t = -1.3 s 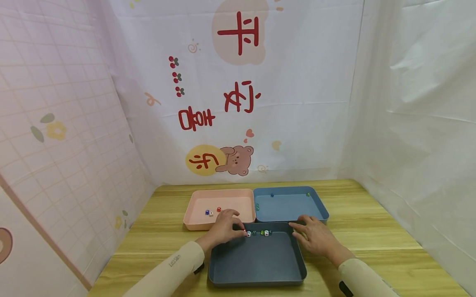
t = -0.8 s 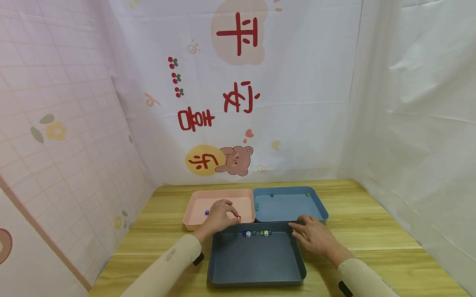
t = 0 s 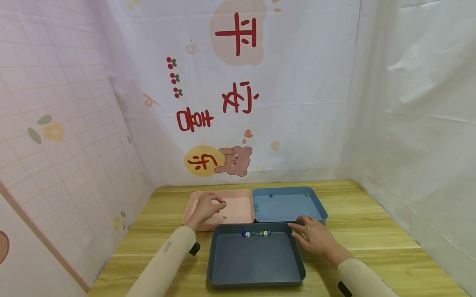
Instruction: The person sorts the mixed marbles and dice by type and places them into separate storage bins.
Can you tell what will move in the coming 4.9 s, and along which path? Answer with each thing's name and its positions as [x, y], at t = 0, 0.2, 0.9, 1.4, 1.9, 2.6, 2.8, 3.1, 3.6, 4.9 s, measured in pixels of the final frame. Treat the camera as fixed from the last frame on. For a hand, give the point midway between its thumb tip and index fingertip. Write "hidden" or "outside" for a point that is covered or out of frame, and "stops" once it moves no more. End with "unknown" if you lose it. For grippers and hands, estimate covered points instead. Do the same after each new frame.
red die: [224, 202] [221, 200] [218, 206] [220, 218] stops
left hand: [224, 206] [222, 205] [219, 210] [220, 207] [219, 204] [236, 213] [240, 218] [243, 225] [243, 233] [243, 240]

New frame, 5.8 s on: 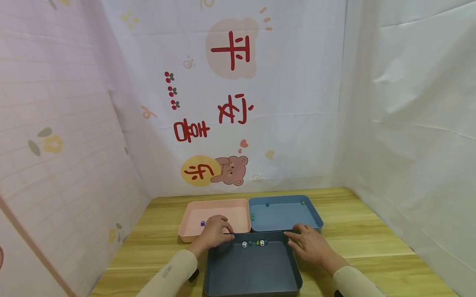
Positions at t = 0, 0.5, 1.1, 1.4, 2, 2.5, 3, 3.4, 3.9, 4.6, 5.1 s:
blue die: [233, 234] [231, 232] [227, 218] [224, 212] [213, 207] [209, 210] [203, 211] [198, 212] [191, 214] stops
left hand: [233, 238] [231, 234] [227, 221] [224, 216] [214, 210] [209, 213] [210, 209] [214, 208] [230, 217] [240, 232] [244, 242]

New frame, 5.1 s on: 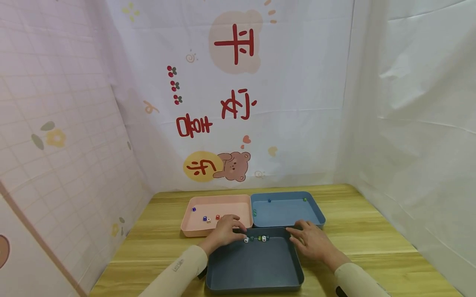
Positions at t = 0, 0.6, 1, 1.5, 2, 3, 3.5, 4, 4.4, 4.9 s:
white die: [246, 239] [246, 240] [245, 241] [245, 241] [244, 235] [227, 209] [222, 205] [223, 208] [224, 218] [224, 218]
left hand: [246, 237] [247, 242] [246, 243] [246, 244] [244, 239] [228, 212] [222, 207] stops

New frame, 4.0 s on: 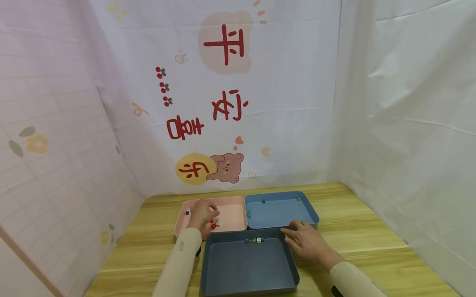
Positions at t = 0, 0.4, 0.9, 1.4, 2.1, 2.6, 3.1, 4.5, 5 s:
white die: [217, 210] [218, 220] stops
white die: [259, 240] [259, 240] [259, 240] [259, 240] [259, 240] [259, 240] [259, 240] [259, 239] [251, 224]
left hand: [218, 214] [219, 213] [217, 212] [219, 212] [240, 211] [259, 230] [259, 241] [259, 242] [251, 227]

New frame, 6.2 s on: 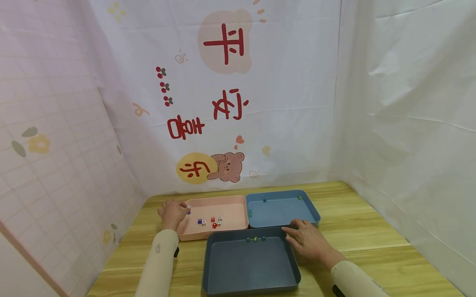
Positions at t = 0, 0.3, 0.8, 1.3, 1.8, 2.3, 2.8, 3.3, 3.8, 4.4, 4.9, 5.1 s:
white die: [188, 207] [197, 215] stops
left hand: [188, 210] [189, 212] [191, 212] [196, 215] [201, 223] [208, 236] [210, 245] stops
right hand: [285, 235] [285, 235] [285, 235] [286, 235] [286, 235] [285, 233] [276, 230] [268, 237] [266, 241] [264, 243] [263, 241] [264, 236]

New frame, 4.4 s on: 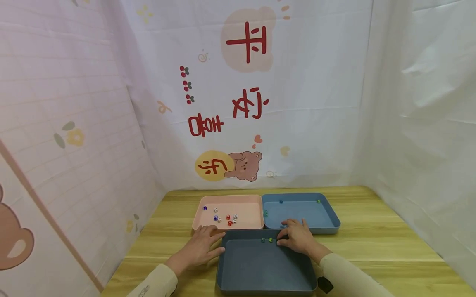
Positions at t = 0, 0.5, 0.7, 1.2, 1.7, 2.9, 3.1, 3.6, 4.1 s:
teal glass marble: [278, 241] [277, 239] [278, 235] [287, 212] [292, 209] [274, 203] stops
right hand: [279, 244] [279, 243] [280, 238] [290, 216] [295, 210] [286, 218] [283, 222] [275, 235] [273, 242]

